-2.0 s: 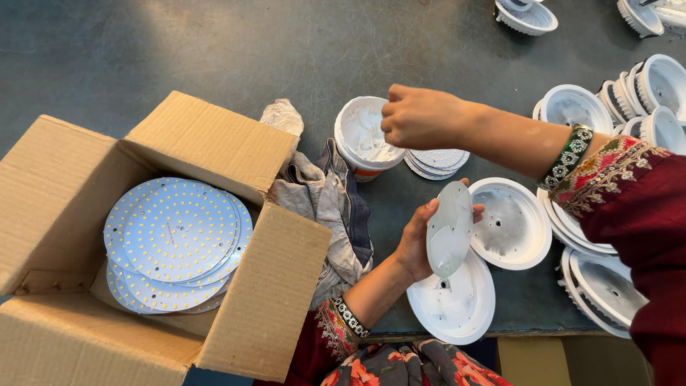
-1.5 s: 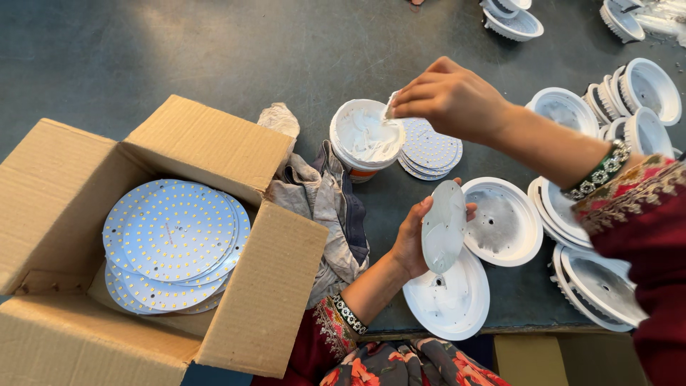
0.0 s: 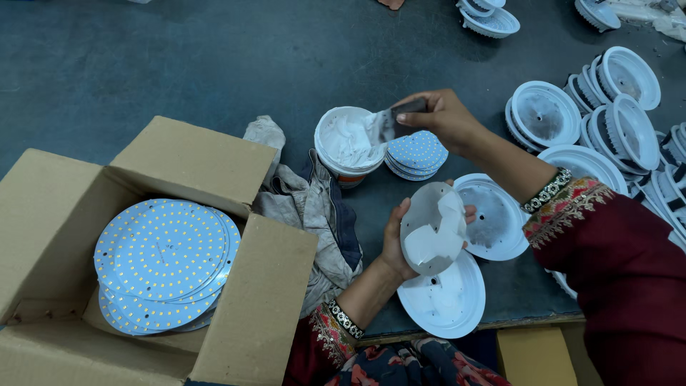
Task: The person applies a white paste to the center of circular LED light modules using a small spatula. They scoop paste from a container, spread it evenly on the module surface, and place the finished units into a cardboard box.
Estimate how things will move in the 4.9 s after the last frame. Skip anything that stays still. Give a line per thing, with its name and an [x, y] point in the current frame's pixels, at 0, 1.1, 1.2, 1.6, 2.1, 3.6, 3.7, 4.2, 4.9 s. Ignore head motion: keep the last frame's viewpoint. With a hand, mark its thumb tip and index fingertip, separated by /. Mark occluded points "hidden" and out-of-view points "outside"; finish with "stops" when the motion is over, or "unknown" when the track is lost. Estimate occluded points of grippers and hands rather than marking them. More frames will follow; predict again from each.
round LED module plate: [433, 228] [425, 224] [425, 224] [428, 226] [422, 222] [410, 215] [409, 214] [399, 211] [407, 210]
small metal spatula: [397, 118] [466, 207] [467, 205] [458, 200] [449, 210] [418, 227] [420, 230] [442, 248] [442, 178]
left hand: [402, 198]/[451, 185] [417, 239]/[418, 170] [418, 241]/[418, 171] [424, 246]/[422, 172] [423, 236]/[412, 170] [383, 223]/[397, 168] [382, 222]/[396, 168] [365, 209]/[393, 164] [370, 195]/[411, 172]
right hand: [401, 120]/[393, 110] [469, 213]/[466, 197] [469, 209]/[467, 194] [462, 204]/[460, 189] [453, 215]/[449, 200] [431, 249]/[427, 233] [433, 252]/[429, 236] [461, 262]/[455, 250] [458, 179]/[455, 164]

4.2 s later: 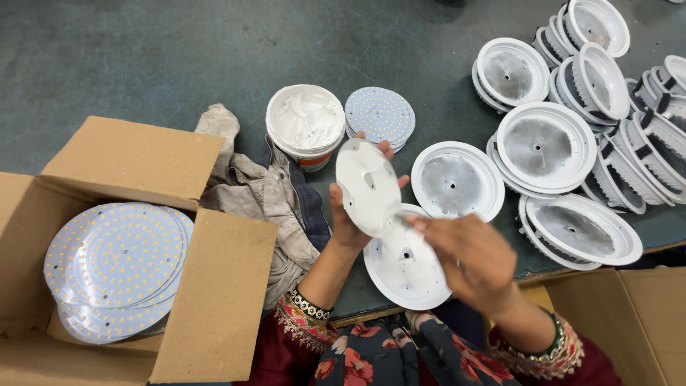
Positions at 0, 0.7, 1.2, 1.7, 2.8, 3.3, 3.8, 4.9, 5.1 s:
small metal spatula: [407, 222] [419, 150] [390, 163] [375, 176] [405, 187] [400, 199] [404, 235] [400, 207] [382, 208]
left hand: [329, 189]/[362, 139] [337, 174]/[381, 146] [328, 169]/[376, 143] [326, 165]/[371, 139] [326, 170]/[371, 137] [331, 178]/[363, 139] [337, 184]/[357, 144] stops
right hand: [429, 235]/[419, 223] [435, 149]/[431, 134] [418, 179]/[407, 166] [403, 190]/[384, 177] [429, 198]/[414, 185] [421, 211]/[409, 198] [428, 252]/[417, 238] [419, 216]/[410, 201] [404, 219]/[394, 206]

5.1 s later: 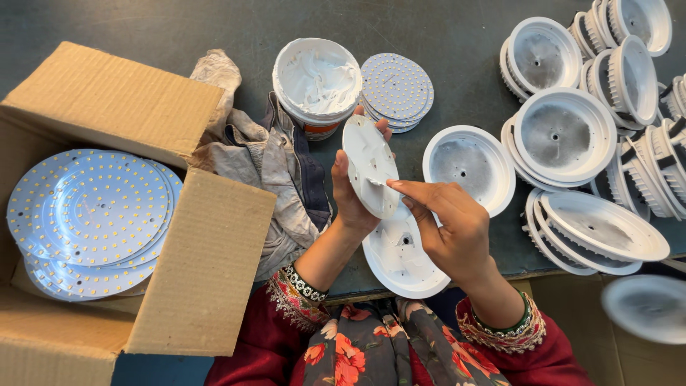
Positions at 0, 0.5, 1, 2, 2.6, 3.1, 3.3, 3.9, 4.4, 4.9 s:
round LED module plate: [371, 166] [367, 167] [368, 167] [376, 169] [393, 177] [485, 247] [482, 261] [421, 243] [475, 71] [503, 22]
small metal spatula: [385, 184] [381, 219] [387, 193] [407, 227] [440, 244] [526, 265] [533, 272] [512, 253] [518, 245] [508, 250]
round white lamp housing: [409, 242] [409, 242] [409, 242] [409, 242] [409, 242] [409, 242] [409, 242] [410, 238] [471, 72] [502, 23]
left hand: [337, 155]/[358, 110] [333, 156]/[352, 110] [334, 156]/[351, 111] [346, 164]/[352, 112] [332, 155]/[387, 116] [454, 283]/[481, 214] [454, 282]/[476, 220] [381, 220]/[364, 205] [436, 74]/[417, 73] [444, 46]/[465, 58]
right hand: [406, 200]/[398, 184] [407, 239]/[395, 222] [413, 209]/[400, 192] [435, 240]/[429, 225] [458, 260]/[453, 244] [536, 277]/[537, 264] [543, 281]/[544, 269] [532, 264]/[529, 249] [536, 254]/[536, 241] [525, 259]/[525, 245]

